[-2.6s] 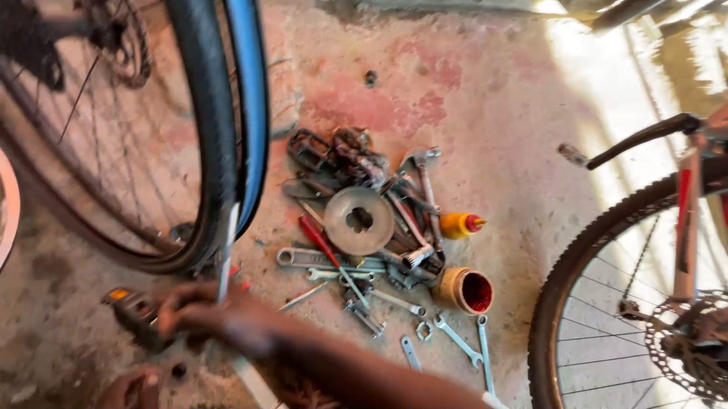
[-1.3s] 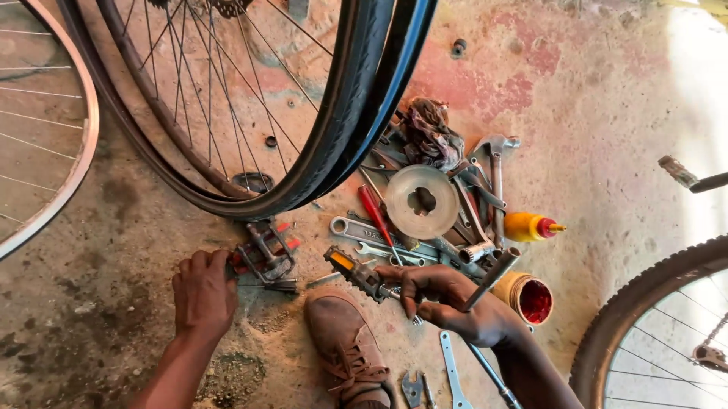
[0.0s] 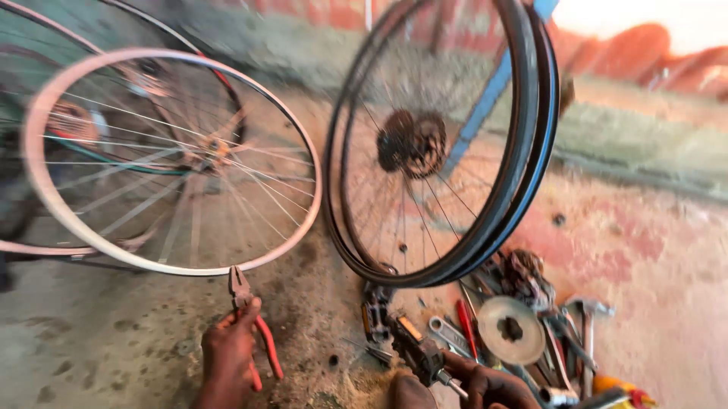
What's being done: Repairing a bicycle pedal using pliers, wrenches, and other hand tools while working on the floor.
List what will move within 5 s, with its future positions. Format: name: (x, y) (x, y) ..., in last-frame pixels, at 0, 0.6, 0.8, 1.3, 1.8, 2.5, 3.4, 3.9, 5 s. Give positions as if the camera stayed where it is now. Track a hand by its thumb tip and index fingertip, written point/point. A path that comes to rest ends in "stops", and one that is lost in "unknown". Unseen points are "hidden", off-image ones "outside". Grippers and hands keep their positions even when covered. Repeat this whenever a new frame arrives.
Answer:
black bicycle pedal with orange reflector: (416, 348) hidden hidden hidden hidden outside hidden hidden hidden
Y-shaped socket wrench: (546, 403) hidden hidden hidden hidden outside outside outside hidden
red-handled pliers: (248, 318) outside outside outside outside outside outside outside outside
left hand: (256, 302)/(257, 320) outside outside outside outside outside outside outside/(13, 371) outside

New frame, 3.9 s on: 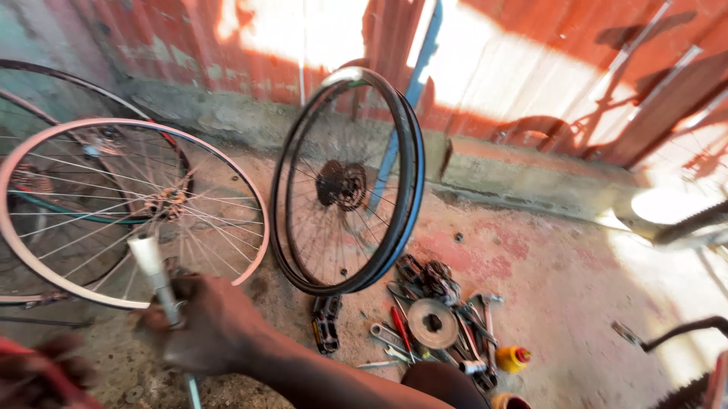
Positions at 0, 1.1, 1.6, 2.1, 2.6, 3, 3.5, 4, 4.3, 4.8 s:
black bicycle pedal with orange reflector: hidden hidden hidden (92, 291) (143, 273) (167, 266) (159, 276) (161, 278) (182, 284) (193, 285)
Y-shaped socket wrench: (174, 318) hidden hidden (276, 298) (298, 279) (300, 265) (287, 268) (290, 261) (296, 261) (294, 256)
red-handled pliers: (40, 369) (63, 345) (62, 353) (12, 380) (21, 377) (24, 376) (83, 354) (89, 362) (130, 359) (127, 376)
left hand: (39, 364)/(73, 339) (116, 381)/(120, 358) (105, 398)/(135, 356) outside/(59, 382) (82, 396)/(85, 369) (84, 392)/(68, 355) (127, 372)/(115, 354) (136, 369)/(143, 355) (164, 375)/(171, 364) (170, 385)/(176, 363)

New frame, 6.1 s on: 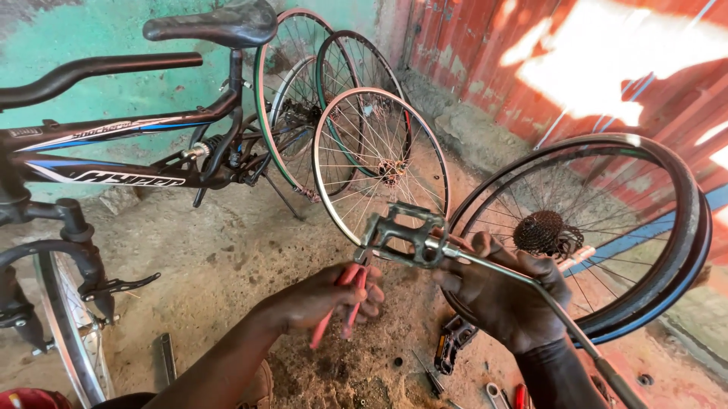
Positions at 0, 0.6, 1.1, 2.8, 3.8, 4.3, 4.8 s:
black bicycle pedal with orange reflector: (409, 235) (436, 231) (423, 238) (470, 350) (391, 355) (490, 341) (378, 284)
Y-shaped socket wrench: (537, 284) (553, 284) (531, 278) hidden hidden (471, 316) (318, 221)
red-handled pliers: (354, 276) (360, 321) (367, 305) stops
small open-end spanner: hidden hidden hidden outside outside (609, 406) hidden
left hand: (362, 294)/(378, 274) (366, 334)/(355, 348) (363, 249)/(348, 242) (468, 310)/(471, 332) (384, 288)/(395, 308) (494, 307)/(509, 340) (377, 243)/(388, 259)
right hand: (526, 259)/(483, 251) (546, 255)/(513, 253) (514, 252)/(488, 254) unknown

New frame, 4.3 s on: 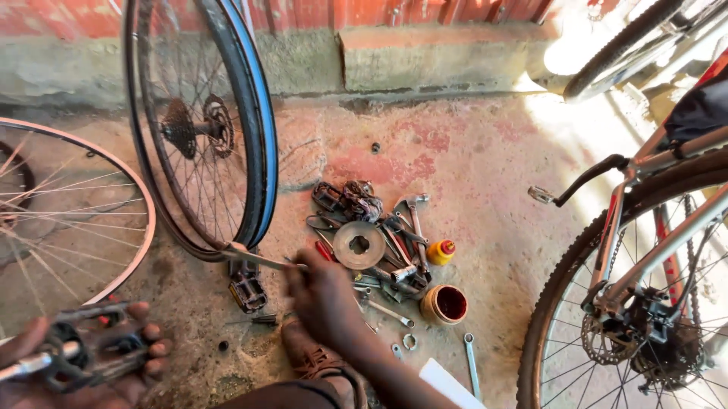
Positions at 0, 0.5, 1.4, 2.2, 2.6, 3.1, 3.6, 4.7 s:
black bicycle pedal with orange reflector: (100, 347) outside outside outside outside outside outside (156, 384)
Y-shaped socket wrench: (20, 369) outside outside (68, 337) (104, 288) (116, 297) (69, 333) (226, 339)
left hand: (45, 325)/(138, 310) outside outside unknown
right hand: (285, 274)/(284, 281) outside outside (39, 326)/(34, 341) (85, 275)/(95, 302) (91, 282)/(90, 301) (33, 323)/(61, 338) (217, 331)/(216, 347)

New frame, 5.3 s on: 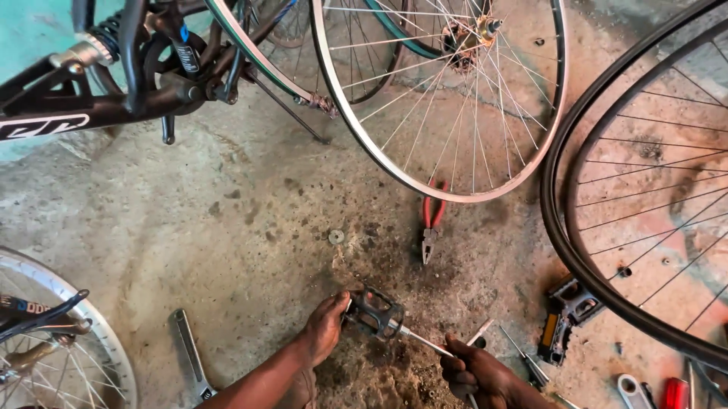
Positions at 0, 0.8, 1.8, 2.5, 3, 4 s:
black bicycle pedal with orange reflector: (374, 312) (362, 324) (365, 323) (365, 318) (369, 315) (362, 315)
Y-shaped socket wrench: (457, 358) (445, 358) (441, 355) (441, 357) (438, 354) (446, 340)
small open-end spanner: (345, 312) (331, 324) (333, 334) (329, 329) stops
left hand: (344, 293)/(366, 298) (335, 306)/(340, 312) (343, 312)/(344, 304) (349, 298)/(339, 299) (403, 314)/(402, 316) (450, 316)/(443, 318)
right hand: (452, 336)/(460, 361) (439, 343)/(441, 366) (434, 350)/(434, 365) (435, 341)/(426, 354) (448, 331)/(431, 350) (477, 311)/(448, 324)

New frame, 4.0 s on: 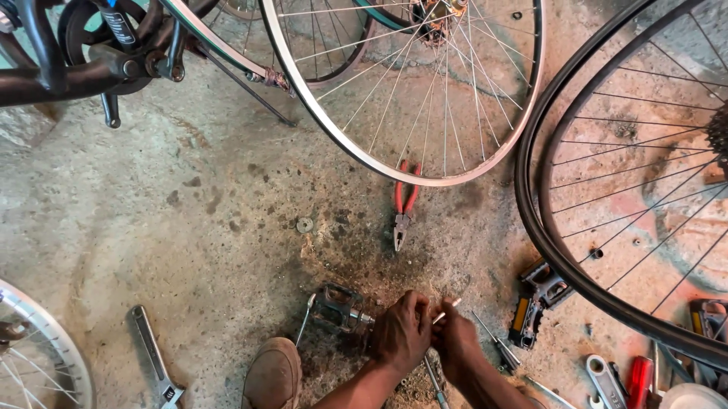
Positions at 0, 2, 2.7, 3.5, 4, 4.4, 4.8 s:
black bicycle pedal with orange reflector: (338, 307) (335, 307) (330, 296) (327, 301) (320, 294) (320, 295) (314, 290)
Y-shaped socket wrench: (423, 329) (414, 343) (403, 317) (407, 312) (405, 317) (408, 304) (394, 306)
small open-end spanner: (305, 320) (305, 320) (305, 320) (305, 320) (285, 321) hidden hidden
left hand: (427, 305)/(420, 307) (410, 375)/(406, 399) (328, 263)/(321, 260) (324, 267)/(324, 267) (286, 299)/(275, 286) (300, 293)/(292, 287) (318, 310)/(304, 264)
right hand: (454, 299)/(426, 313) (429, 314)/(423, 322) (400, 283)/(400, 300) (410, 281)/(405, 300) (411, 290)/(404, 307) (412, 271)/(408, 287) (403, 282)/(396, 293)

